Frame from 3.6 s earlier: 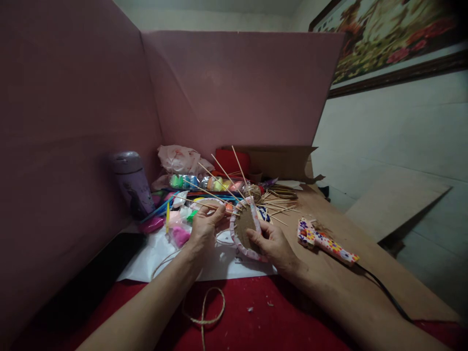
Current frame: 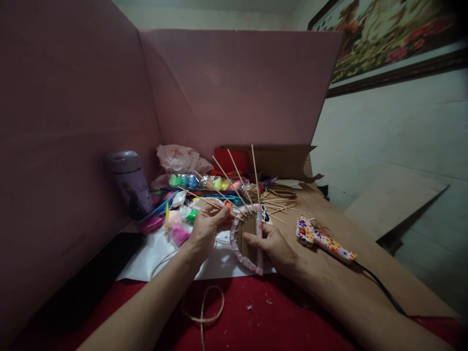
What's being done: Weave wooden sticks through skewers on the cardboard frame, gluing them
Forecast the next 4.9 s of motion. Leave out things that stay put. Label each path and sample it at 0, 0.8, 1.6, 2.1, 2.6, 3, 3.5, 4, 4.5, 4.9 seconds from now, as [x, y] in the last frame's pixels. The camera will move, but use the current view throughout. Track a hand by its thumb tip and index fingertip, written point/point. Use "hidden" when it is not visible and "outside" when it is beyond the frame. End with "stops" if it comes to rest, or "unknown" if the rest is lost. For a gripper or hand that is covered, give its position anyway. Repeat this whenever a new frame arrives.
pink-edged cardboard frame with skewers: [248, 236] [248, 236] [250, 237] [254, 239] [255, 240] [255, 240] [256, 242] [257, 241] [257, 242] [255, 244]
left hand: [233, 207]/[225, 210] [233, 207]/[226, 210] [234, 208]/[228, 212] [237, 210]/[230, 213] [238, 211]/[231, 214] [239, 210]/[232, 213] [239, 209]/[235, 216] [239, 209]/[241, 213] [236, 206]/[238, 201] [237, 204]/[237, 210]
right hand: [244, 236]/[241, 233] [244, 235]/[241, 233] [246, 232]/[245, 219] [250, 222]/[247, 218] [249, 224]/[248, 218] [249, 224]/[248, 218] [250, 224]/[249, 218] [253, 222]/[251, 219] [252, 224]/[250, 221] [248, 226]/[248, 223]

